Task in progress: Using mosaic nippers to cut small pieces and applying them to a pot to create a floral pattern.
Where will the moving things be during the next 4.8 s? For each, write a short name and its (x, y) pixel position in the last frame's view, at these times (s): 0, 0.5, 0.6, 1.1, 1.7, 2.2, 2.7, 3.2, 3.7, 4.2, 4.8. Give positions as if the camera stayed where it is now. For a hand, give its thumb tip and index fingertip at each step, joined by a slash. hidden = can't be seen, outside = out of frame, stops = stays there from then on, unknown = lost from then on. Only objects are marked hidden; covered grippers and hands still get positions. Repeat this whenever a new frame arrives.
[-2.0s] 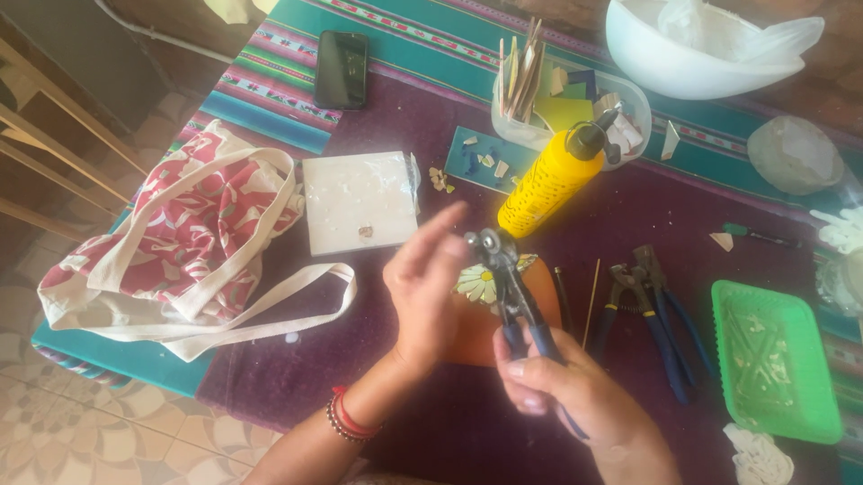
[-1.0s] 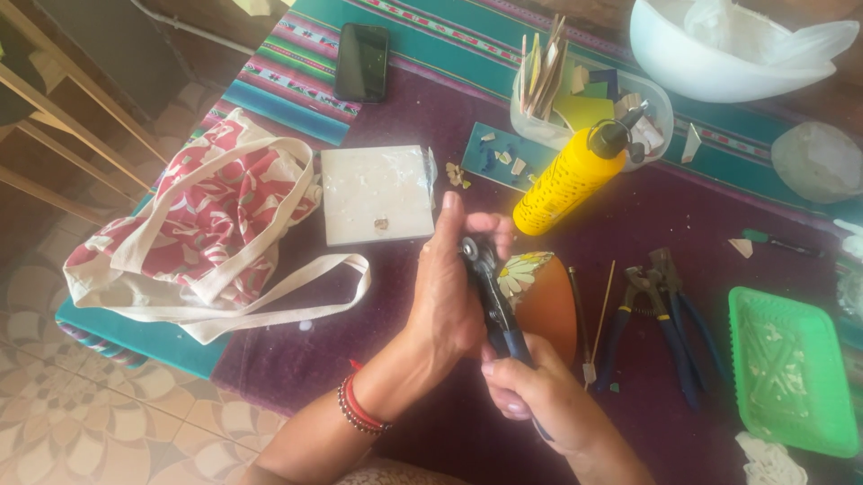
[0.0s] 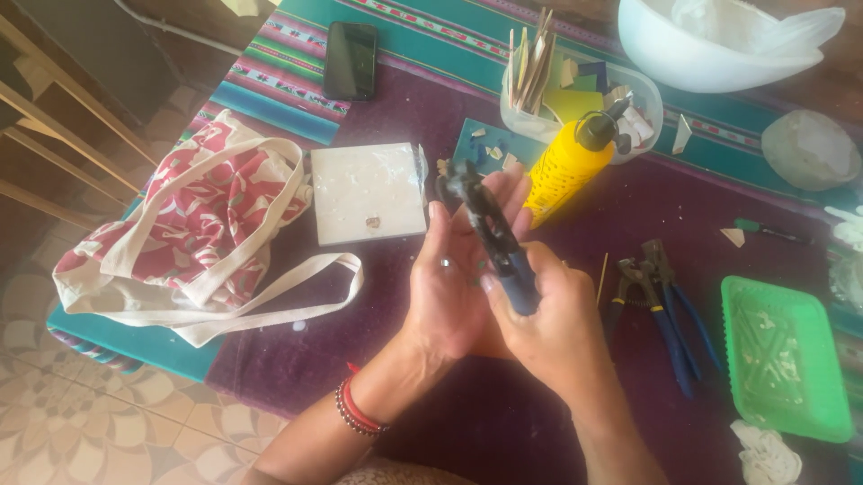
wheeled mosaic nippers with blue handles: (496, 242) (467, 259) (487, 242) (538, 229) (572, 224) (549, 278) (529, 316) (529, 316) (504, 303) (497, 308) (498, 313)
small pale tile piece: hidden hidden hidden hidden (525, 253) (486, 234) (496, 245) hidden hidden hidden hidden
left hand: (436, 202)/(502, 177) (453, 209)/(484, 172) (444, 201)/(483, 185) (513, 238)/(519, 246) (532, 269)/(531, 257) (476, 243)/(476, 236) (492, 256)/(492, 252) (488, 257)/(491, 259) (439, 186)/(499, 208) (468, 194)/(502, 250) (467, 205)/(511, 249)
right hand: (488, 282)/(500, 275) (476, 294)/(487, 298) (481, 284)/(486, 282) (519, 255)/(530, 253) (534, 258)/(537, 254) (526, 338)/(506, 324) (512, 379)/(493, 367) (514, 379)/(504, 368) (485, 364)/(486, 367) (475, 369)/(474, 370) (473, 377)/(479, 374)

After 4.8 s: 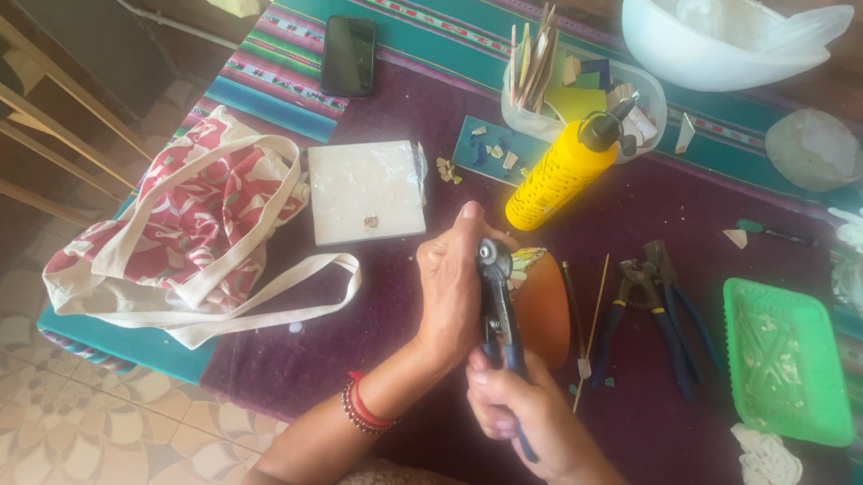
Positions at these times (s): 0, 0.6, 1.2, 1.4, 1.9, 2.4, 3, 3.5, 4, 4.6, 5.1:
wheeled mosaic nippers with blue handles: (500, 315) (499, 307) (502, 303) (505, 307) (661, 290) (663, 299) (622, 324) stops
left hand: (470, 207)/(515, 252) (445, 204)/(500, 238) (453, 199)/(491, 238) (465, 199)/(507, 243) (647, 294)/(657, 293) (615, 344)/(611, 317) (601, 374)/(606, 380) (625, 391)/(625, 392) (584, 292)/(608, 289) (447, 242)/(519, 224) (431, 246)/(505, 214)
right hand: (475, 381)/(480, 377) (494, 378)/(469, 373) (484, 356)/(488, 368) (484, 354)/(482, 338) (629, 353)/(593, 343) (639, 328)/(614, 317) (637, 351)/(627, 329) (657, 400)/(665, 346) (598, 366)/(602, 330) (509, 307)/(512, 292) (493, 305)/(494, 301)

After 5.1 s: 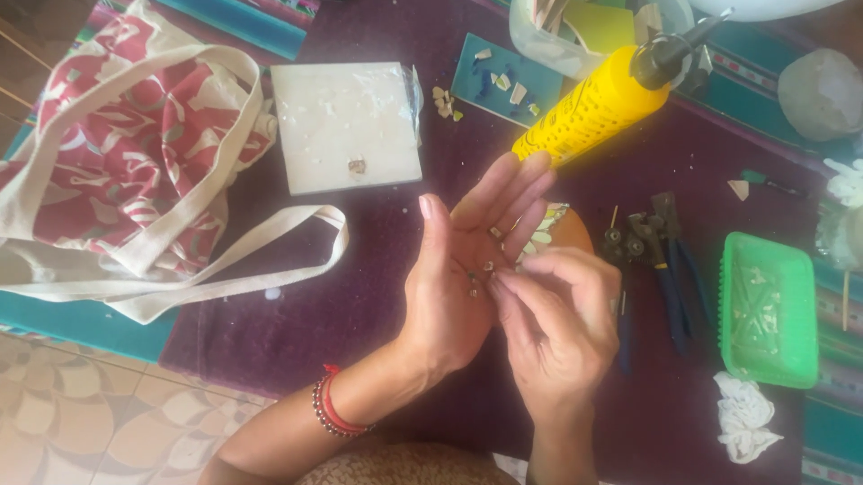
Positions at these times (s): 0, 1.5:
left hand: (425, 199)/(516, 157) (408, 197)/(472, 153)
right hand: (497, 271)/(501, 267) (536, 250)/(532, 247)

